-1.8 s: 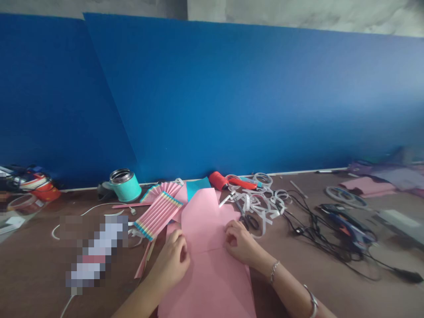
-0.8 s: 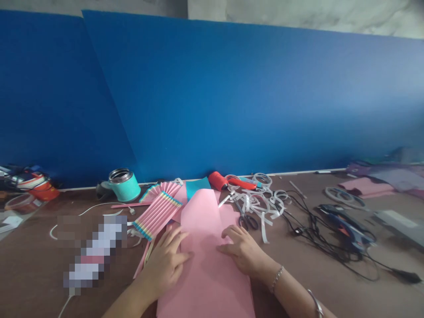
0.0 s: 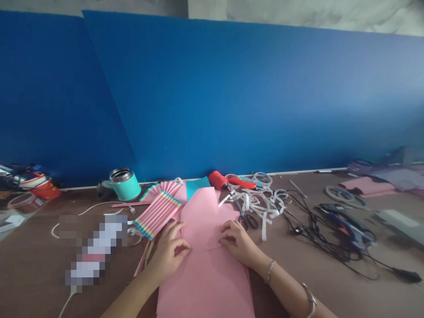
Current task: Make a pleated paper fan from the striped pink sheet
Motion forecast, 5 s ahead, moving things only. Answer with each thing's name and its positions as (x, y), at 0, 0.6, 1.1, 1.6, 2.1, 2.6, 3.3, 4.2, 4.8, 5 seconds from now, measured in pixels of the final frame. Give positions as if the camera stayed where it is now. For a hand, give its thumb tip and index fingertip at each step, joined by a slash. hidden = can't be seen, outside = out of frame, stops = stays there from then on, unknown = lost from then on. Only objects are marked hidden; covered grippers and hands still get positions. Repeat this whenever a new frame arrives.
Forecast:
pink paper sheet with striped edges: (201, 220) (201, 221) (201, 213) (206, 210) (200, 218) (201, 219) (199, 225) stops
left hand: (184, 248)/(188, 251) (179, 248)/(185, 248) (174, 231)/(176, 229) (198, 223)/(200, 233) (197, 235)/(205, 227) (198, 234)/(206, 228) (193, 250)/(195, 259) (184, 240)/(184, 247) (182, 243)/(183, 249) (181, 244)/(180, 251)
right hand: (223, 239)/(223, 246) (225, 238)/(225, 231) (220, 232)/(224, 238) (207, 240)/(207, 243) (218, 246)/(216, 240) (222, 240)/(219, 240) (218, 248)/(217, 252) (218, 239)/(225, 245) stops

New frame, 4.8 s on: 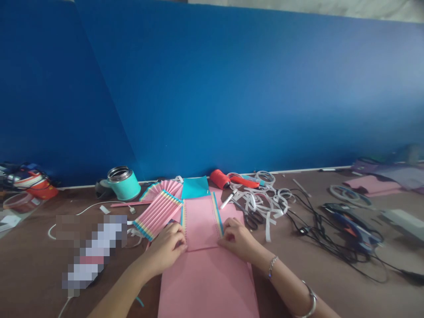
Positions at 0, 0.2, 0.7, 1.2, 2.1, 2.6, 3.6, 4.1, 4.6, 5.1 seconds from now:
left hand: (184, 244)/(184, 250) (183, 245)/(182, 252) (181, 243)/(181, 250) (179, 249)/(203, 248) (179, 258)/(186, 264) (186, 264)/(198, 248) (193, 268)/(203, 248) (195, 264)/(212, 241) (199, 264)/(211, 243) (186, 266)/(196, 252)
right hand: (221, 240)/(229, 246) (221, 241)/(229, 246) (223, 242)/(229, 245) (222, 241)/(209, 242) (234, 253)/(219, 253) (224, 261)/(221, 267) (230, 240)/(230, 248) (226, 238)/(228, 245) (227, 240)/(230, 238) (226, 240)/(225, 236)

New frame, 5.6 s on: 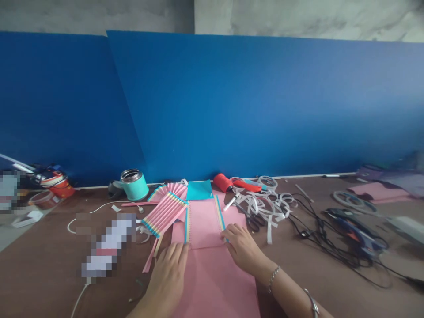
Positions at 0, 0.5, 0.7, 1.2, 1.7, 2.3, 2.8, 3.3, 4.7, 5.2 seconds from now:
pink paper sheet with striped edges: (204, 223) (204, 224) (204, 223) (205, 223) (207, 194) (205, 225) stops
left hand: (173, 264)/(187, 247) (198, 279)/(205, 254) (196, 276)/(204, 250) (206, 243)/(206, 252) (191, 223)/(200, 202) (189, 253)/(196, 257) (189, 246)/(191, 252) (187, 242)/(186, 249) (197, 250)/(210, 249) (179, 252)/(193, 256)
right hand: (229, 242)/(221, 241) (227, 250)/(210, 246) (221, 250)/(216, 252) (217, 242)/(215, 249) (223, 231)/(214, 220) (226, 248)/(219, 247) (227, 244)/(231, 251) (228, 241)/(233, 247) (222, 248)/(211, 251) (232, 252)/(223, 255)

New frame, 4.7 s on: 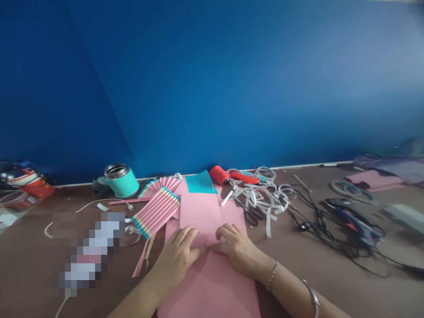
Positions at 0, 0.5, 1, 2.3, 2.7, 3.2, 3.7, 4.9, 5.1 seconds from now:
left hand: (193, 249)/(207, 247) (174, 252)/(189, 255) (170, 239)/(177, 236) (196, 248)/(205, 248) (180, 249)/(184, 254) (178, 247)/(177, 253) (177, 243)/(176, 249) (176, 252)/(196, 248) (167, 256)/(188, 251)
right hand: (220, 245)/(208, 249) (230, 250)/(220, 252) (224, 239)/(218, 242) (218, 243)/(220, 251) (218, 245)/(223, 248) (225, 239)/(227, 246) (226, 238)/(228, 243) (222, 246)/(212, 249) (229, 249)/(216, 249)

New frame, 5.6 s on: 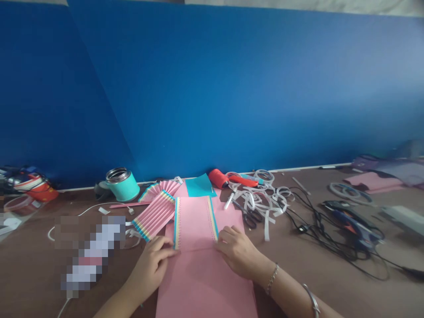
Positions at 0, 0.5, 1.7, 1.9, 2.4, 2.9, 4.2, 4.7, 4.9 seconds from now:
left hand: (162, 256)/(179, 256) (202, 242)/(205, 245) (191, 252)/(197, 254) (192, 253)/(196, 257) (181, 251)/(185, 256) (180, 246)/(180, 253) (184, 255)/(206, 250) (176, 259)/(193, 259) (171, 254)/(187, 258)
right hand: (223, 248)/(220, 254) (223, 242)/(213, 242) (219, 251)/(215, 249) (218, 249)/(218, 253) (224, 244)/(224, 250) (223, 238)/(228, 246) (217, 243)/(209, 246) (227, 245)/(214, 248) (225, 248)/(216, 249)

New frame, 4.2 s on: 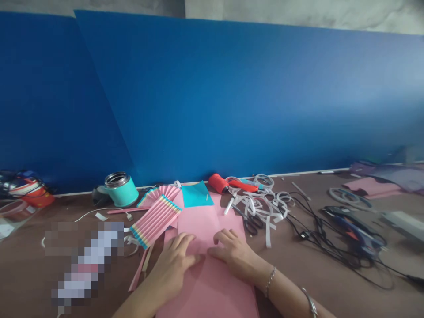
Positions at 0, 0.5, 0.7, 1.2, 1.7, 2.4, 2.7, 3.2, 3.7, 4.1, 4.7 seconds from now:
left hand: (183, 263)/(206, 257) (176, 267)/(192, 267) (170, 262)/(187, 266) (177, 251)/(182, 246) unknown
right hand: (218, 250)/(209, 253) (227, 252)/(215, 256) (226, 255)/(216, 256) (227, 250)/(217, 251) (221, 255)/(211, 245) (221, 255)/(215, 259) (228, 265)/(220, 258) (228, 262)/(224, 260) (228, 263)/(221, 259) (227, 255)/(224, 259) (228, 249)/(227, 254)

